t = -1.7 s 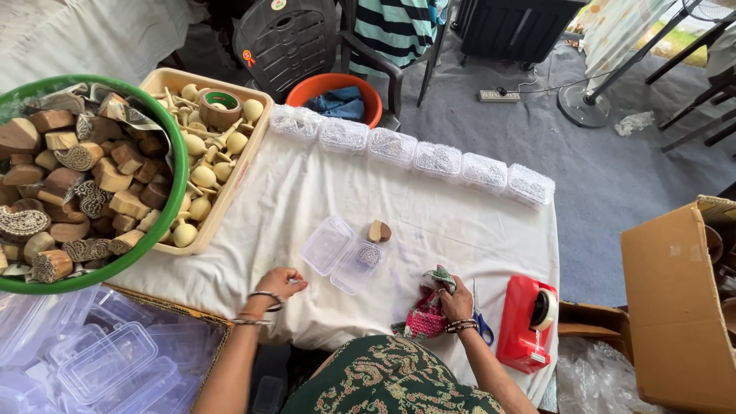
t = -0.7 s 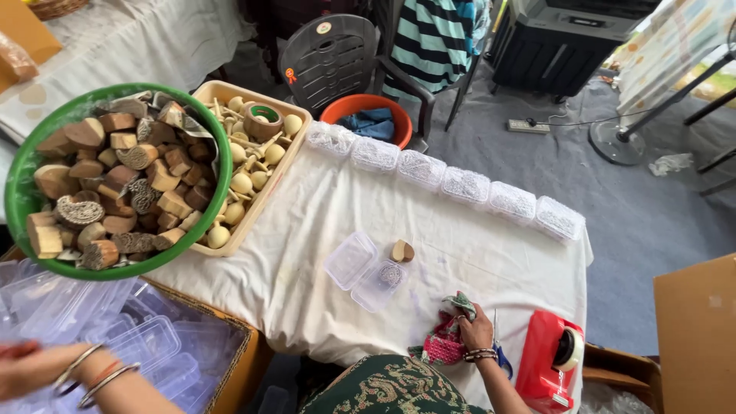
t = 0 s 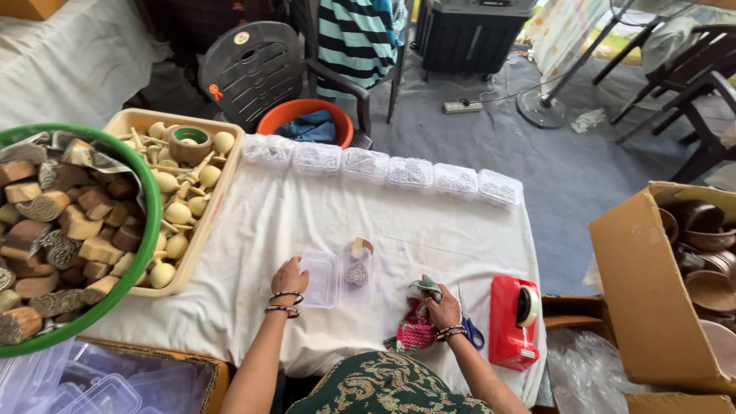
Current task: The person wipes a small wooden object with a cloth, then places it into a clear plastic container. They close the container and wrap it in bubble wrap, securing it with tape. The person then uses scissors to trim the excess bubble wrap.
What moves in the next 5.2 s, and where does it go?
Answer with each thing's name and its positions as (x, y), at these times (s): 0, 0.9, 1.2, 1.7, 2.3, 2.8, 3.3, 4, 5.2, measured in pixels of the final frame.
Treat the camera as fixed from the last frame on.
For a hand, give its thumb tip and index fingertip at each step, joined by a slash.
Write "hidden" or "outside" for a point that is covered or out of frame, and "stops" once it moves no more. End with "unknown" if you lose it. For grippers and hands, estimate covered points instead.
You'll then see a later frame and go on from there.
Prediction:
clear plastic container with hinged lid: (333, 279) (389, 297) (387, 291) (376, 285) (379, 279) (382, 275) (385, 272) (386, 280) (376, 262)
red and green patterned cloth: (417, 317) (415, 293) (405, 259) (380, 253) (378, 258) (420, 250) (421, 233) (419, 241) (403, 263)
left hand: (306, 269)/(298, 255) (364, 256)/(381, 260) (367, 249)/(397, 259) (362, 259)/(383, 254) (358, 245)/(365, 234) (368, 256)/(374, 243) (370, 248)/(376, 239) (374, 258)/(382, 249) (376, 256)/(374, 239)
right hand: (427, 295)/(431, 283) (403, 281)/(405, 271) (391, 274)/(399, 250) (387, 259)/(388, 234) (353, 256)/(365, 235) (422, 248)/(424, 243) (422, 235)/(415, 235) (424, 240)/(412, 242) (396, 254)/(395, 248)

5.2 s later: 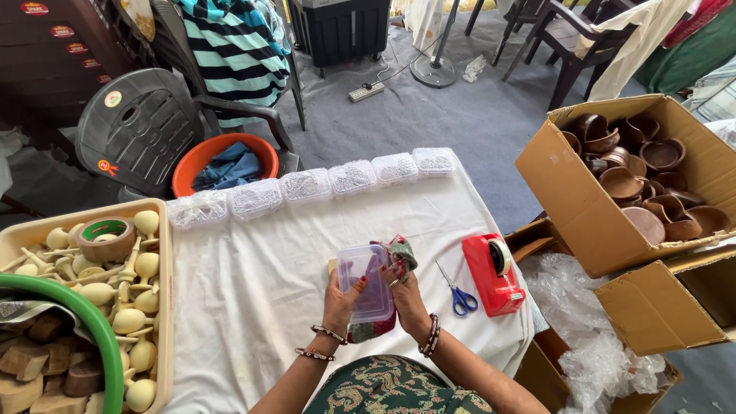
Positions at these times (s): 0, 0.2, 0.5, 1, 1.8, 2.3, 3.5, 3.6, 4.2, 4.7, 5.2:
clear plastic container with hinged lid: (365, 283) (357, 278) (368, 311) (344, 272) (349, 273) (352, 262) (380, 297) (377, 287) (381, 283) (370, 279) (362, 275)
red and green patterned cloth: (393, 276) (382, 292) (392, 293) (375, 268) (382, 276) (386, 275) (391, 258) (396, 241) (395, 236) (402, 262) (398, 278)
left hand: (364, 279)/(353, 263) (357, 274)/(338, 256) (357, 288)/(351, 268) (338, 263)/(334, 255) (319, 263)/(325, 255) (324, 255)/(329, 246) (365, 280)/(368, 268) (363, 276)/(366, 267) (366, 274)/(365, 265) (345, 267)/(353, 260) (338, 264)/(343, 257)
right hand: (384, 271)/(378, 265) (375, 282)/(375, 272) (378, 297)/(372, 282) (380, 263)/(376, 245) (392, 249)/(378, 245) (398, 248)/(382, 242) (389, 271)/(386, 262) (392, 256)/(394, 244) (393, 243)/(389, 237) (407, 247)/(388, 246) (410, 253)/(385, 255)

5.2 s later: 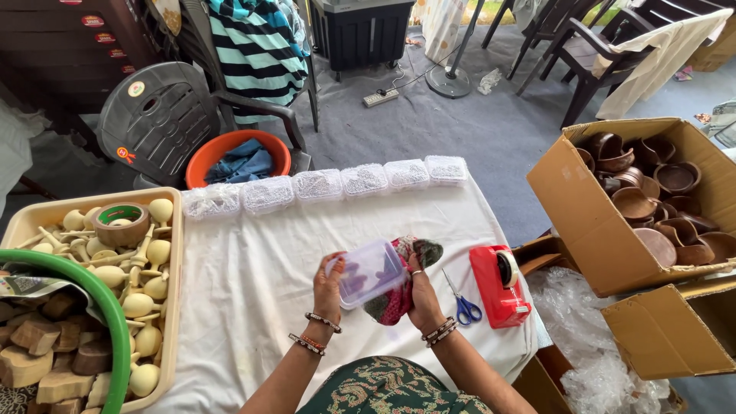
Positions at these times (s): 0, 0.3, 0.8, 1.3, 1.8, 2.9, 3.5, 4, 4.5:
clear plastic container with hinged lid: (367, 274) (371, 270) (389, 311) (364, 286) (366, 284) (351, 260) (379, 298) (370, 290) (347, 269)
red and green patterned cloth: (403, 279) (411, 259) (398, 258) (364, 283) (393, 254) (392, 265) (389, 257) (377, 255) (381, 269)
left hand: (343, 261)/(348, 255) (350, 271)/(349, 269) (375, 280)/(375, 265) (343, 262)/(356, 261) (345, 269)/(347, 261) (336, 260)/(328, 252) (365, 266)/(365, 257) (357, 260)/(360, 251) (325, 250)/(328, 241)
right hand: (416, 255)/(391, 256) (400, 259)/(397, 249) (387, 269)/(389, 261) (347, 297)/(355, 268) (393, 256)/(389, 244) (391, 263)/(386, 252) (390, 266)/(388, 252) (373, 263)/(379, 239) (378, 282)/(377, 261)

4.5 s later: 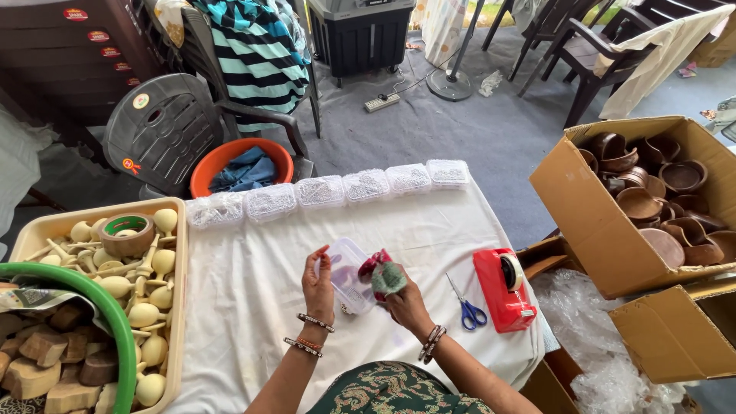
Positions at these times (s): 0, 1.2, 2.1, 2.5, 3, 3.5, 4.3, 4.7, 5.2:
clear plastic container with hinged lid: (350, 276) (354, 269) (371, 285) (387, 296) (368, 265) (387, 317) (387, 299) (370, 292) (368, 297)
red and green patterned cloth: (383, 275) (385, 270) (406, 275) (411, 261) (403, 269) (399, 271) (386, 260) (404, 272) (401, 281)
left hand: (327, 257)/(329, 248) (350, 267)/(344, 256) (347, 271)/(355, 266) (363, 274)/(371, 271) (348, 264)/(351, 256) (379, 280)/(370, 263) (368, 280)/(369, 264) (348, 275)/(352, 259) (349, 269)/(356, 257)
right hand: (380, 288)/(379, 267) (381, 278)/(382, 261) (402, 257)/(391, 260) (412, 252)/(397, 256) (402, 261)/(400, 253) (392, 274)/(388, 265) (384, 272)/(385, 253) (401, 267)/(391, 268) (393, 277)/(383, 277)

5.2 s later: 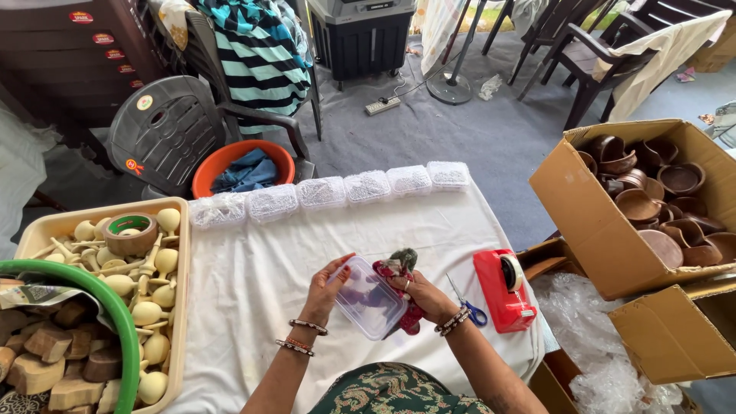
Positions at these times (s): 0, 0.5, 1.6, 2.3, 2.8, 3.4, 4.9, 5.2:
clear plastic container with hinged lid: (368, 298) (370, 275) (376, 302) (365, 287) (378, 310) (370, 272) (376, 284) (345, 251)
red and green patterned cloth: (401, 282) (404, 287) (380, 270) (400, 279) (398, 277) (397, 294) (412, 280) (400, 295)
left hand: (349, 270)/(356, 258) (347, 270)/(341, 254) (369, 284)/(372, 272) (352, 275)/(357, 263) (374, 293)/(368, 270) (350, 273)/(336, 261) (353, 271)/(357, 267) (318, 251)/(320, 246)
right hand: (392, 278)/(383, 278) (398, 272)/(396, 264) (371, 282)/(375, 254) (396, 266)/(390, 266) (403, 272)/(394, 265) (396, 271)/(393, 266) (407, 256)/(399, 259) (394, 277)/(391, 271)

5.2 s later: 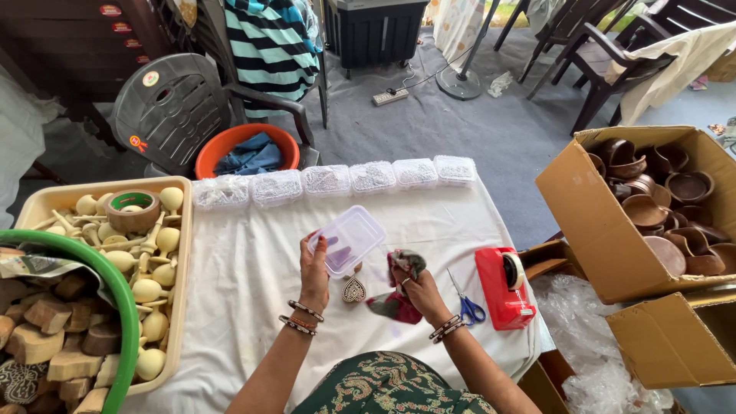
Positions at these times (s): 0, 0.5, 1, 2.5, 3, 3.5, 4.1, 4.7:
clear plastic container with hinged lid: (347, 240) (358, 264) (360, 268) (319, 304) (318, 306) (319, 306) (316, 313) (317, 314)
red and green patterned cloth: (399, 287) (418, 302) stops
left hand: (320, 239)/(323, 234) (330, 251)/(335, 249) (358, 272)/(331, 243) (310, 309)/(285, 289) (308, 316)/(286, 291) (305, 317)/(286, 293) stops
right hand: (395, 269)/(392, 263) (386, 292)/(394, 255) (384, 283)/(382, 266) (404, 320)/(404, 290) (405, 319)/(405, 291) (403, 320)/(403, 293) (403, 324)/(402, 299) (386, 311)/(393, 289)

